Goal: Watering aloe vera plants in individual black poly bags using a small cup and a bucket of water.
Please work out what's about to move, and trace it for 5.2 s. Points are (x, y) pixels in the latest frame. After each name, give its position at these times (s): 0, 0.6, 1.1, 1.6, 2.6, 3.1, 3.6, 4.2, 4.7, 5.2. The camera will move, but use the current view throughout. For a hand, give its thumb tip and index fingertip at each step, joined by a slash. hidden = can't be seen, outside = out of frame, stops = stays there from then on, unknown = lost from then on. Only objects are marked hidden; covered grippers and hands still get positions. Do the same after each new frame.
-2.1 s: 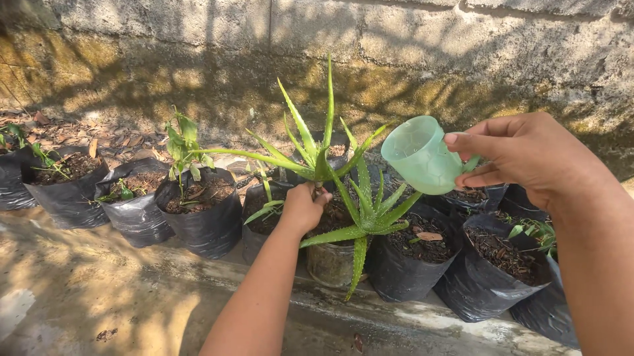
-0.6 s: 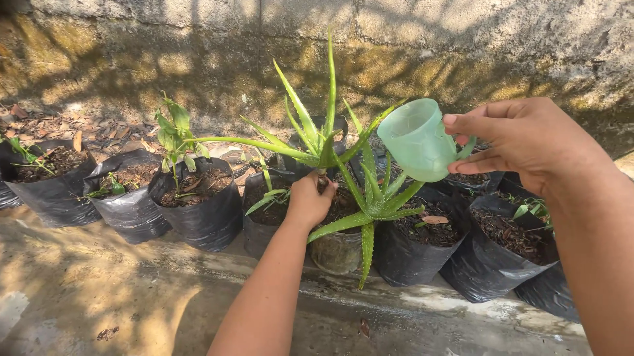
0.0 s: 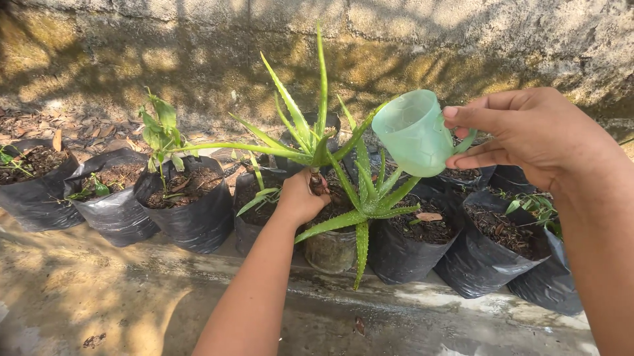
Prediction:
translucent green plastic cup: (415, 133) (428, 157) (402, 154) (409, 147) (427, 143) (427, 143) (430, 146) (387, 139) (427, 139) (422, 137)
left hand: (328, 198)/(322, 182) (331, 196)/(327, 182) (328, 175)/(328, 180) (321, 196)/(312, 184) (316, 199)/(312, 183) (322, 183)/(316, 181) (320, 188)/(314, 178) (325, 178)/(317, 176) (329, 192)/(315, 171) (325, 179)/(316, 171)
right hand: (455, 110)/(455, 118) (439, 141)/(456, 146) (420, 136)/(429, 145) (435, 131)/(442, 143) (460, 123)/(466, 135) (461, 123)/(466, 137) (463, 128)/(467, 138) (393, 132)/(411, 126) (454, 119)/(460, 135) (449, 118)/(457, 131)

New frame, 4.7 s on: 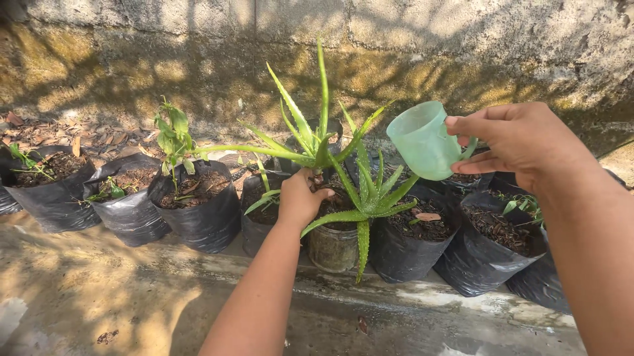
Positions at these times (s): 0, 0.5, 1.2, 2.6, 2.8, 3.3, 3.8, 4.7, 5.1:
translucent green plastic cup: (426, 140) (420, 139) (424, 140) (432, 133) (435, 133) (438, 131) (441, 139) (399, 149) (422, 140)
left hand: (331, 196)/(317, 175) (326, 183)/(318, 175) (325, 186)/(325, 174) (319, 195)/(320, 177) (320, 193)/(322, 179) (317, 195)/(323, 193) (318, 197)/(307, 192) (316, 187)/(314, 183) (328, 185)/(310, 186)
right hand: (451, 120)/(458, 136) (446, 120)/(455, 133) (455, 122)/(461, 134) (468, 114)/(470, 125) (473, 113)/(473, 122) (481, 112)/(479, 121) (482, 116)/(484, 133) (423, 127)/(432, 143) (452, 121)/(458, 132)

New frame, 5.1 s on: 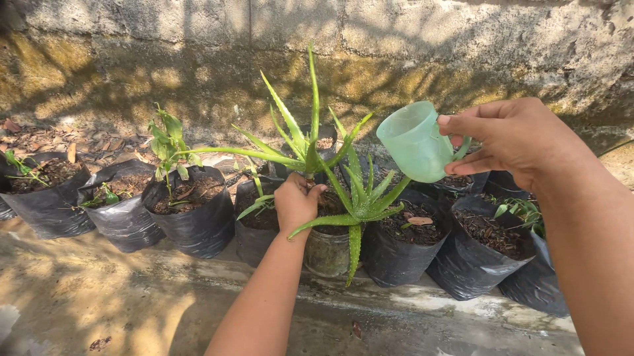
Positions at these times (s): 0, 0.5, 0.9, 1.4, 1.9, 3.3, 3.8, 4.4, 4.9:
translucent green plastic cup: (417, 141) (427, 131) (431, 135) (477, 156) (491, 164) (433, 91) (205, 100) (180, 125) (184, 130)
left hand: (325, 187)/(308, 188) (314, 187)/(313, 184) (323, 195)/(307, 182) (264, 186)/(267, 181) (392, 198)/(378, 208) (403, 140)/(406, 130) (100, 166)/(103, 164) (135, 204)/(126, 197) (123, 207)/(117, 206)
right hand: (446, 122)/(453, 133) (462, 111)/(464, 121) (464, 113)/(469, 124) (505, 132)/(524, 148) (510, 145)/(523, 160) (505, 61)/(487, 84) (231, 74)/(246, 88) (161, 119)/(178, 106) (176, 109)/(195, 116)

